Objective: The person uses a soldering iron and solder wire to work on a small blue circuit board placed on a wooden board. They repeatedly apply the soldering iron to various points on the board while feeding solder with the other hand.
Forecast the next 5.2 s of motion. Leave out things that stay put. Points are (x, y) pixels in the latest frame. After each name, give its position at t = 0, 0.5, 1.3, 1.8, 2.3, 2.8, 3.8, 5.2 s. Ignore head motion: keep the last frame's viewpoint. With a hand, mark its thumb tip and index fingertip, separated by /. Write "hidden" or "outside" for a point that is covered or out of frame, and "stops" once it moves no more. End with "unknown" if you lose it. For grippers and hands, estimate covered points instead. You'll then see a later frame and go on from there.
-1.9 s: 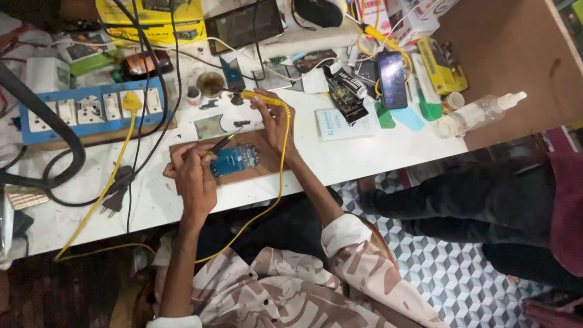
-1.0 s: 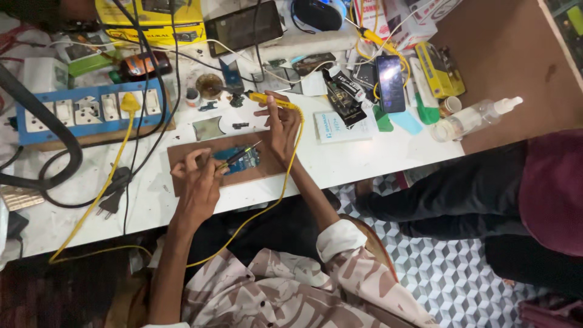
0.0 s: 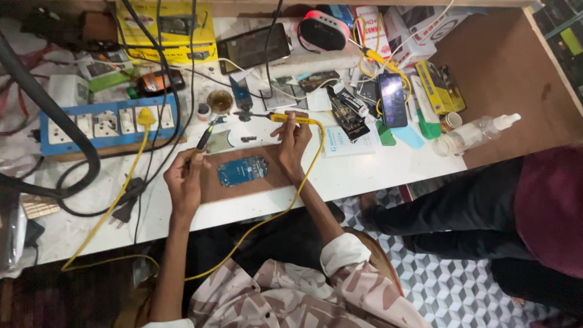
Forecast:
yellow soldering iron: (278, 118) (314, 130) (313, 156) (312, 153) (309, 151) (309, 143) (259, 99) (256, 104)
black-handled screwdriver: (205, 138) (206, 150) (181, 159) (183, 158) (185, 155) (208, 162) (182, 165) (206, 166)
left hand: (200, 156)/(203, 152) (191, 157)/(190, 156) (165, 158)/(179, 154) (176, 155)/(187, 154) (190, 151)/(193, 156) (216, 156)/(206, 159) (186, 157)/(188, 158) (214, 161)/(208, 165)
right hand: (291, 115)/(285, 115) (335, 130)/(321, 134) (338, 148)/(322, 153) (339, 149)/(321, 152) (333, 146)/(316, 150) (335, 142)/(316, 142) (271, 101)/(265, 94) (257, 119)/(255, 106)

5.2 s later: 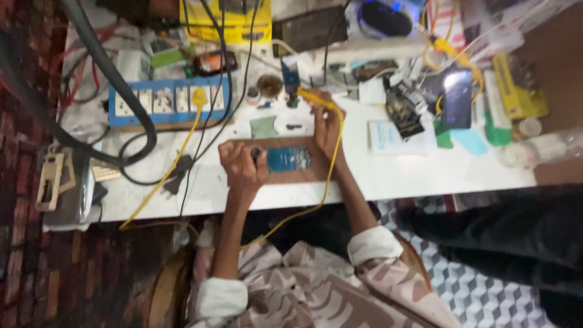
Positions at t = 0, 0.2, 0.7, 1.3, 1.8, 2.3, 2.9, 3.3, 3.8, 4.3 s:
yellow soldering iron: (312, 96) (309, 99) (355, 123) (363, 150) (359, 144) (354, 134) (356, 136) (357, 144) (357, 142) (354, 135)
black-handled screwdriver: (256, 154) (257, 158) (249, 141) (245, 138) (249, 140) (250, 144) (248, 146) (245, 144) (249, 149) (238, 141)
left hand: (265, 150)/(258, 153) (268, 150)/(261, 153) (256, 136)/(250, 136) (254, 132)/(249, 133) (258, 135)/(253, 137) (261, 138)/(255, 139) (258, 142)/(253, 142) (256, 141)/(252, 138) (259, 144)/(256, 143) (245, 143)/(247, 136)
right hand: (311, 111)/(310, 97) (312, 101)/(307, 94) (383, 120)/(364, 125) (387, 145)/(374, 149) (384, 142)/(368, 146) (379, 130)/(364, 134) (380, 130)/(366, 136) (382, 134)/(368, 142) (383, 133)/(366, 140) (379, 130)/(365, 135)

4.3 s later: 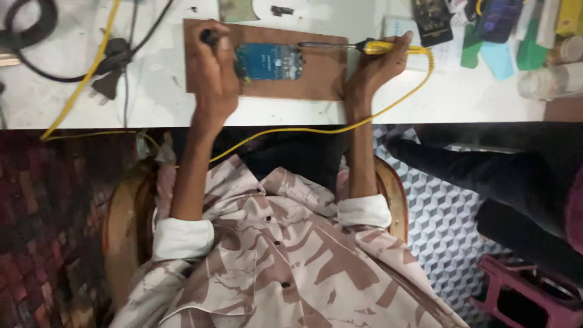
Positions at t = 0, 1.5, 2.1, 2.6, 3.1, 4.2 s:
yellow soldering iron: (373, 46) (379, 43) (328, 10) hidden hidden (343, 47)
left hand: (222, 44)/(225, 33) (240, 41)/(230, 38) (237, 36)/(221, 20) (237, 36)/(223, 28) (236, 36)/(223, 26) (232, 39)/(220, 30)
right hand: (410, 44)/(387, 48) (419, 39)/(395, 43) (357, 4)/outside unknown

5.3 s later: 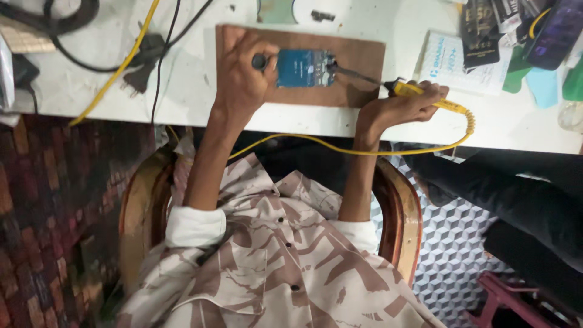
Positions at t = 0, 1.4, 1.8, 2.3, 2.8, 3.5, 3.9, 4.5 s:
yellow soldering iron: (403, 88) (383, 88) (387, 100) (391, 102) (392, 95) (398, 96) (408, 94) (404, 91)
black-handled screwdriver: (261, 62) (263, 41) (260, 43) (271, 33) (290, 42) (245, 55) (286, 86) (281, 92)
small blue circuit board: (304, 68) (304, 68) (304, 68) (301, 74) (305, 81) (299, 84) (305, 80) (292, 72)
left hand: (276, 59)/(272, 53) (278, 41)/(266, 29) (275, 40)/(265, 31) (289, 36)/(281, 21) (308, 47)/(299, 34) (262, 67)/(264, 64) (283, 86)/(292, 67) (280, 95)/(278, 81)
right hand: (438, 94)/(423, 86) (399, 94)/(396, 91) (406, 103)/(399, 103) (418, 102)/(404, 100) (421, 92)/(408, 93) (430, 102)/(415, 93) (437, 102)/(418, 93) (432, 100)/(414, 93)

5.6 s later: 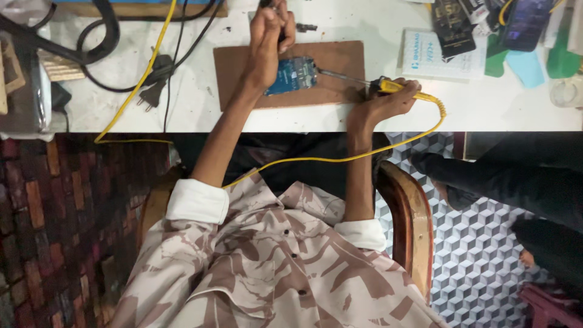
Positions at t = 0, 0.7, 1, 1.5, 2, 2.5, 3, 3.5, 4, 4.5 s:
yellow soldering iron: (386, 86) (379, 80) (378, 82) (369, 69) (375, 78) (369, 91) (368, 96) (369, 107) (371, 99) (385, 12)
black-handled screwdriver: (271, 11) (276, 22) (275, 22) (273, 24) (274, 27) (276, 30) (275, 31) (279, 32) (283, 28) (285, 29)
left hand: (270, 14)/(287, 24) (276, 20)/(284, 38) (274, 21)/(287, 37) (272, 24)/(283, 41) (272, 23)/(290, 40) (271, 22)/(290, 39) (272, 23)/(289, 42) (279, 29)/(298, 45) (279, 21)/(299, 38) (285, 20)/(304, 38)
right hand: (420, 87)/(402, 85) (413, 81)/(397, 76) (413, 82)/(395, 78) (398, 59)/(389, 61) (402, 76)/(390, 73) (379, 94)/(382, 86) (383, 91)/(378, 97) (376, 109)/(384, 103) (385, 101)/(387, 98) (390, 20)/(394, 10)

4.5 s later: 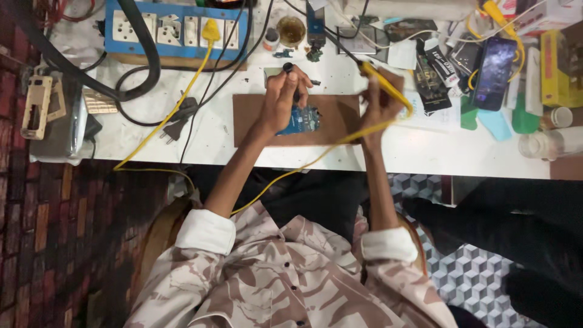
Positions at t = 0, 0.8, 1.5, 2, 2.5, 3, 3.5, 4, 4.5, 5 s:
yellow soldering iron: (370, 71) (328, 53) (326, 53) (379, 76) (375, 133) (370, 132) (366, 135) (363, 138) (370, 144) (366, 141)
black-handled screwdriver: (291, 80) (296, 82) (295, 81) (293, 79) (290, 83) (288, 82) (287, 83) (286, 81) (290, 91) (289, 93)
right hand: (374, 76)/(377, 70) (325, 57)/(325, 46) (326, 57)/(324, 44) (392, 85)/(385, 77) (399, 137)/(382, 132) (391, 133)/(378, 130) (388, 133)/(378, 133) (381, 139)/(373, 140) (393, 146)/(382, 144) (386, 143)/(379, 138)

